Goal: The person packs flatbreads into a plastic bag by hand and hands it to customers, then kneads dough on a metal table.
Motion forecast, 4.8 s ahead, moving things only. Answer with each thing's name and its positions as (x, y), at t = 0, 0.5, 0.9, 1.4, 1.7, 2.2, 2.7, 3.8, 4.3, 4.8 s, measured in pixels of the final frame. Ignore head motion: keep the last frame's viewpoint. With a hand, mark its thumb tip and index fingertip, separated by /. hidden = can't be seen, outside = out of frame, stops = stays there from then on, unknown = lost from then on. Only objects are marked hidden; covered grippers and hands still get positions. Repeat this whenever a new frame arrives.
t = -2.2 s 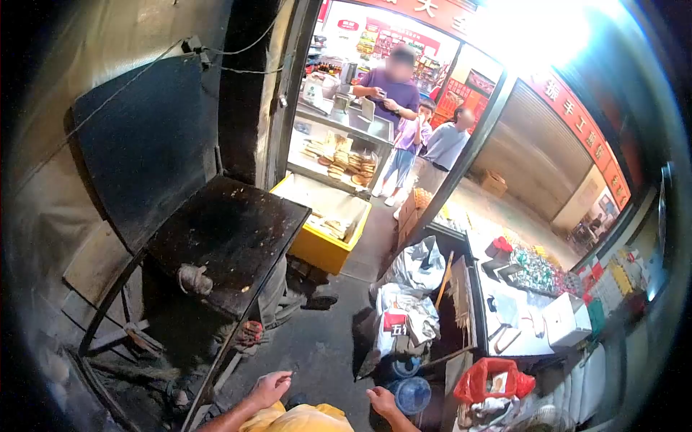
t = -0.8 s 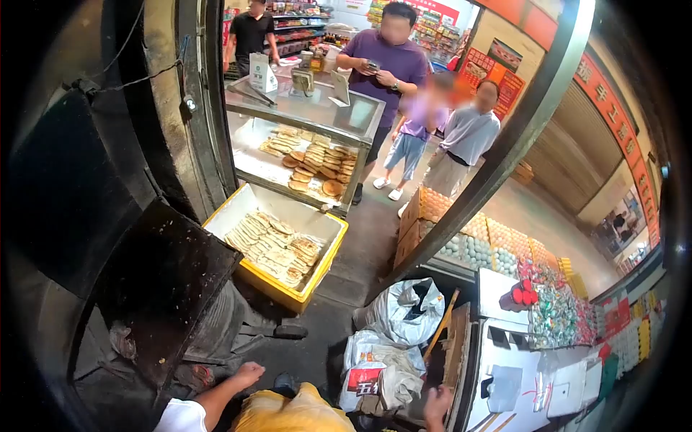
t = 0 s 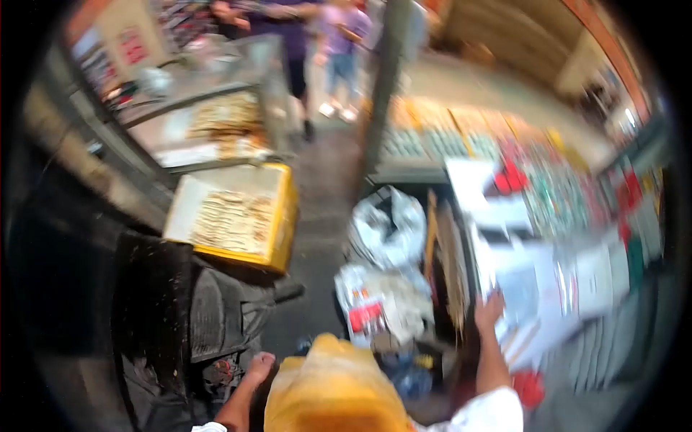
clear plastic bag: (518, 295) (518, 295) (518, 295) (521, 277) (487, 296) (473, 299) (390, 274) (255, 326) (252, 334) (245, 337)
left hand: (272, 357)/(272, 360) (270, 360)/(268, 362) (276, 354)/(272, 357) (306, 334)/(303, 337) (433, 305)/(430, 313) (462, 304)/(464, 306) (381, 273)/(391, 267) (241, 325)/(243, 300) (238, 330)/(242, 307) (233, 336)/(239, 316)
right hand: (479, 297)/(495, 288) (510, 307)/(511, 303) (520, 299)/(521, 297) (521, 290)/(522, 291) (478, 312)/(481, 314) (484, 315)/(494, 306) (445, 297)/(440, 289) (263, 321)/(255, 316) (261, 323)/(259, 319) (246, 329)/(241, 323)

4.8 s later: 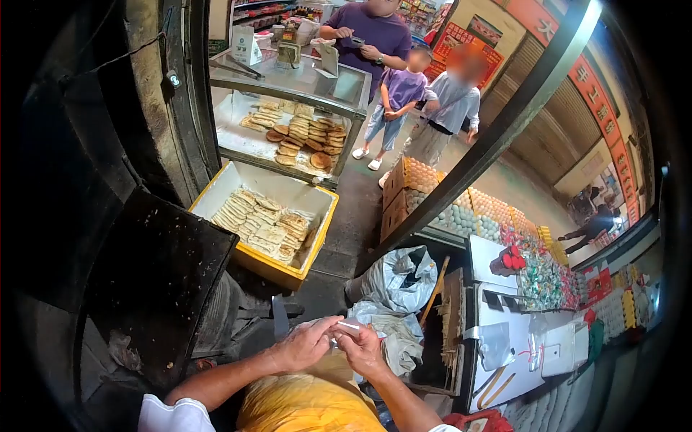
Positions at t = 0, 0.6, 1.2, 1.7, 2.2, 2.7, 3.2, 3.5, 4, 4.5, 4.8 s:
clear plastic bag: (336, 343) (320, 361) (308, 311) (281, 260) (287, 302) (288, 304) (289, 306) (287, 307) (279, 311) stops
stack of flatbreads: hidden hidden hidden hidden (263, 202) (264, 206) (262, 205) (266, 205) (261, 228) (260, 229) (266, 218)
left hand: (330, 341)/(339, 322) (320, 334)/(319, 343) (304, 290)/(309, 303) (264, 264)/(261, 267) (269, 312)/(270, 314) (275, 313)/(276, 315) (278, 313)/(279, 316) (278, 314)/(280, 317) (273, 317)/(275, 320) stops
right hand: (338, 335)/(333, 330) (328, 333)/(322, 331) (317, 286)/(314, 290) (297, 246)/(298, 246) (266, 214)/(272, 197) (270, 216)/(269, 199) (267, 213)/(266, 196) (270, 206)/(269, 197) (263, 241)/(267, 220) (262, 244)/(266, 218) (268, 227)/(270, 208)

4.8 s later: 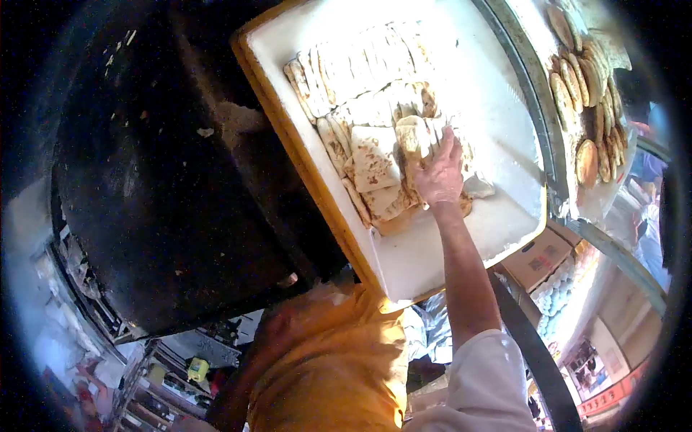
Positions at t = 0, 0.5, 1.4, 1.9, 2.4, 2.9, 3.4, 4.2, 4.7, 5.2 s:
clear plastic bag: (317, 301) (329, 298) (336, 305) (342, 305) (405, 232) (404, 259) (421, 268) (623, 283) hidden hidden
stack of flatbreads: (424, 143) (425, 141) (429, 136) (433, 165) (465, 188) (453, 211) (455, 221) (597, 333) hidden hidden
left hand: (293, 321)/(295, 313) (301, 320)/(303, 311) (314, 324)/(316, 313) (334, 330)/(330, 321) (428, 238)/(404, 203) (423, 216)/(422, 199) (431, 221)/(437, 207) (621, 311)/(597, 294) unknown
right hand: (414, 160)/(448, 129) (416, 167)/(428, 140) (420, 155)/(444, 127) (433, 180)/(462, 155) (456, 220)/(483, 192) (509, 203)/(505, 186) (478, 238)/(477, 229) (588, 355)/(589, 316) unknown

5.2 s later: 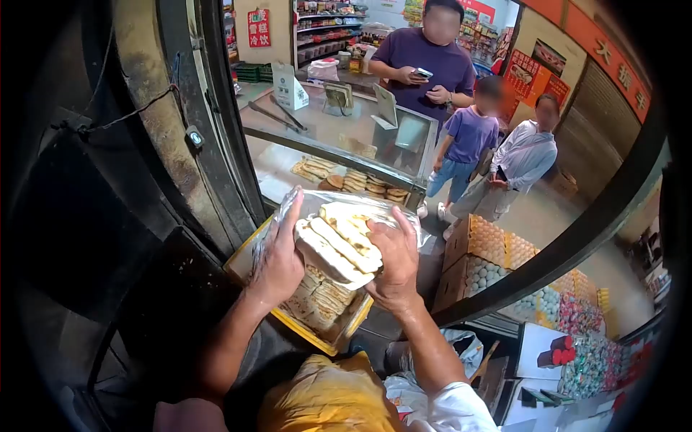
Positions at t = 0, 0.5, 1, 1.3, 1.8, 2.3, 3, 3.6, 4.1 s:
clear plastic bag: (335, 232) (391, 143) (398, 127) (404, 120) (422, 130) (432, 147) stops
stack of flatbreads: (341, 244) (399, 141) (401, 132) (405, 123) (424, 134) (432, 148) (431, 148) (436, 149) (437, 145)
left hand: (295, 239)/(300, 191) (360, 140)/(373, 129) (353, 99)/(357, 91) (381, 94)/(383, 96) (400, 87)/(406, 87) (437, 131)/(437, 126) (427, 123)/(432, 112) (429, 116)/(429, 119) (432, 121)/(431, 126)
right hand: (362, 252)/(372, 232) (408, 161)/(414, 137) (440, 120)/(438, 114) (441, 100)/(441, 97) (441, 109)/(441, 108) (440, 112)/(439, 108) (436, 127)/(434, 128) (442, 117)/(439, 129) (446, 120)/(448, 122)

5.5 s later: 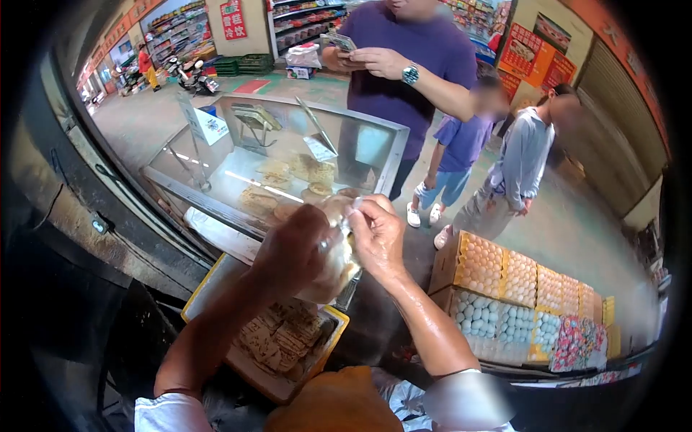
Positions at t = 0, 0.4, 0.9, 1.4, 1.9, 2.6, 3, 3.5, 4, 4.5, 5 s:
clear plastic bag: (335, 248) (324, 261) (338, 266) (303, 246) (298, 247) (320, 231) (337, 237) (367, 153) stops
stack of flatbreads: (337, 259) (320, 268) (336, 275) (297, 244) (291, 247) (317, 225) (337, 228) (364, 159) stops
left hand: (325, 248)/(326, 239) (330, 217)/(339, 213) (342, 236)/(346, 226) (348, 238)/(343, 236) (352, 238)/(349, 225) (351, 249)/(349, 231) (333, 241)/(314, 207) (332, 262)/(322, 229) (328, 275)/(323, 246) (285, 409)/(290, 397) outside
right hand: (352, 211)/(350, 208) (354, 224)/(362, 224) (362, 236)/(358, 215) (367, 242)/(369, 247) (354, 230)/(345, 211) (361, 225)/(356, 221) (368, 233)/(367, 221) (395, 125)/(395, 123) (397, 156)/(403, 142) (351, 363)/(358, 352) outside

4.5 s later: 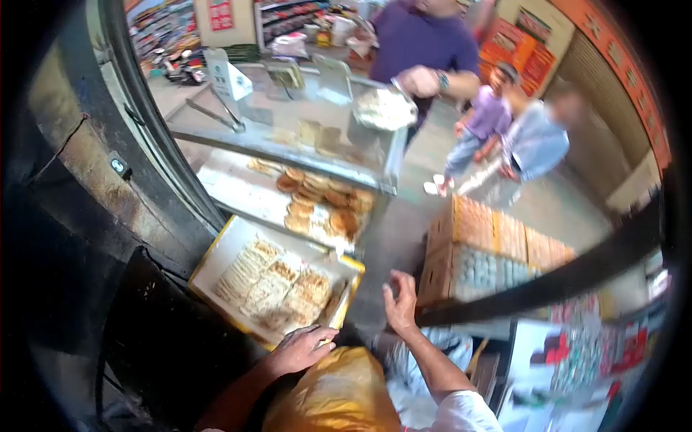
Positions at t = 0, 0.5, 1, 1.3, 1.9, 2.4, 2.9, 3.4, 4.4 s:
left hand: (331, 346)/(334, 332) (307, 427)/(311, 419) (273, 427)/(272, 427) outside outside outside outside outside outside
right hand: (389, 288)/(395, 275) outside outside outside outside outside outside outside outside

